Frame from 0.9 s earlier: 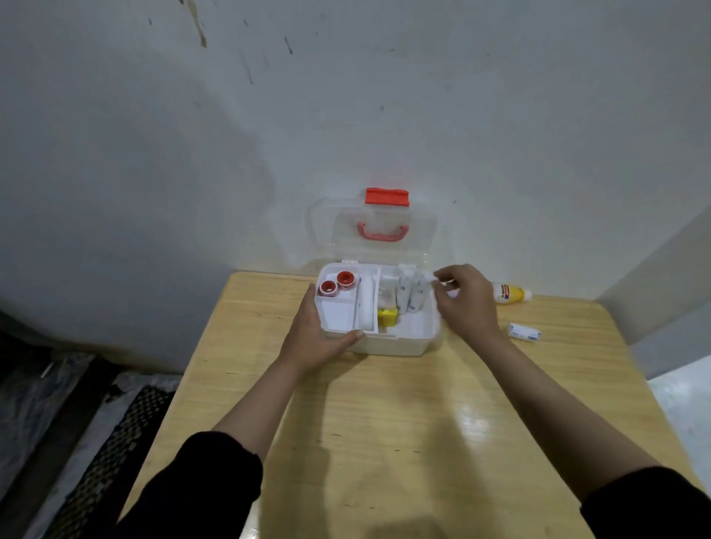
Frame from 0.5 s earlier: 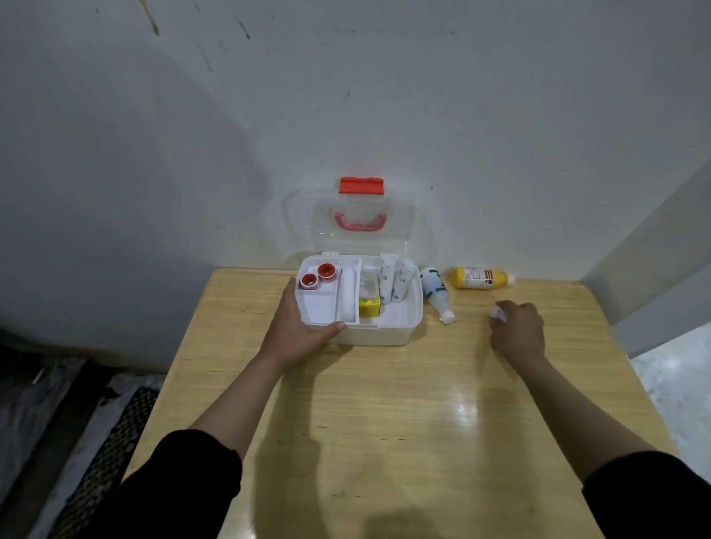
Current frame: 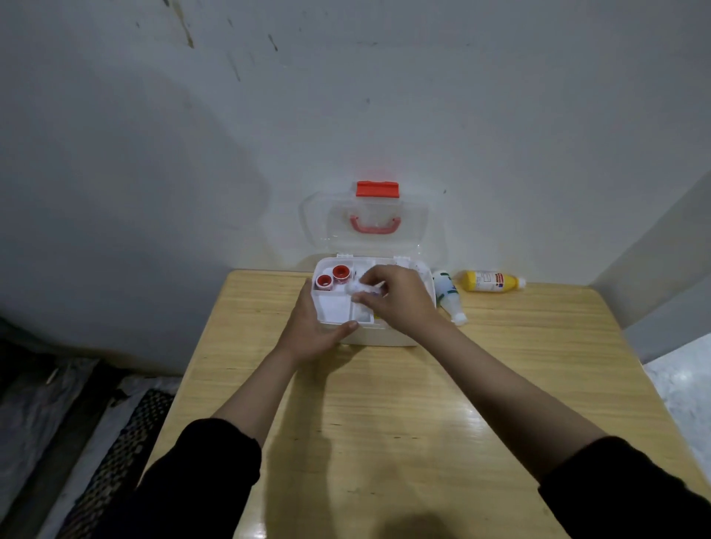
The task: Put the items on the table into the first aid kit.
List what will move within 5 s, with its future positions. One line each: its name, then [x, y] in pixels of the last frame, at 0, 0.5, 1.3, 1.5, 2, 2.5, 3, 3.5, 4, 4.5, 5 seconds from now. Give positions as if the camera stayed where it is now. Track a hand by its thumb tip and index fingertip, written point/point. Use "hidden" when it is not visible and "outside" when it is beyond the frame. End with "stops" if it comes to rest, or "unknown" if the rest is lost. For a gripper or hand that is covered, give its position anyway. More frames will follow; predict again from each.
small white bandage roll: [363, 289] [336, 298] stops
yellow bottle with white cap: [491, 281] [491, 281] [490, 278] [492, 279] [481, 265] [382, 311] stops
white bottle with green and blue label: [449, 297] [449, 297] [449, 297] [449, 297] [449, 297] [449, 297] [449, 297] [454, 299] [416, 287] [407, 309] [409, 309]
left hand: [358, 322]/[326, 275] [354, 322]/[321, 277] [358, 319]/[317, 276] [361, 319]/[319, 276] [354, 320]/[321, 274] [355, 321]/[323, 274] [354, 321]/[323, 275] [354, 321]/[323, 274] [356, 323]/[329, 278] [358, 323]/[327, 279] [346, 224]/[307, 194]
right hand: [354, 294]/[361, 281] [341, 289]/[346, 280] [496, 270]/[521, 275] [494, 269]/[518, 270] [503, 251]/[516, 243] [385, 311]/[386, 302] [443, 314]/[458, 304] [461, 304]/[469, 299] [428, 267]/[435, 255] [403, 306]/[409, 293] [427, 210]/[428, 211]

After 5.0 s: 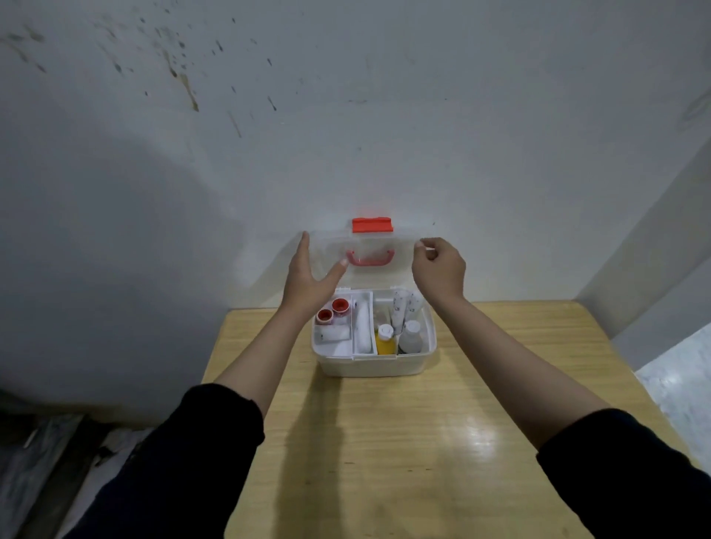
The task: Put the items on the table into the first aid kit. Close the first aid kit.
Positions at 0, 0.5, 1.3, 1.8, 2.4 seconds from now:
clear first aid kit lid with red handle and latch: [370, 256] [371, 265] [373, 319] stops
left hand: [345, 259]/[305, 233] [327, 254]/[301, 252] [336, 342]/[320, 315] [342, 340]/[322, 319] [342, 342]/[324, 318]
right hand: [420, 242]/[420, 242] [425, 251]/[436, 259] [412, 336]/[430, 322] [383, 357]/[429, 315] [377, 360]/[389, 322]

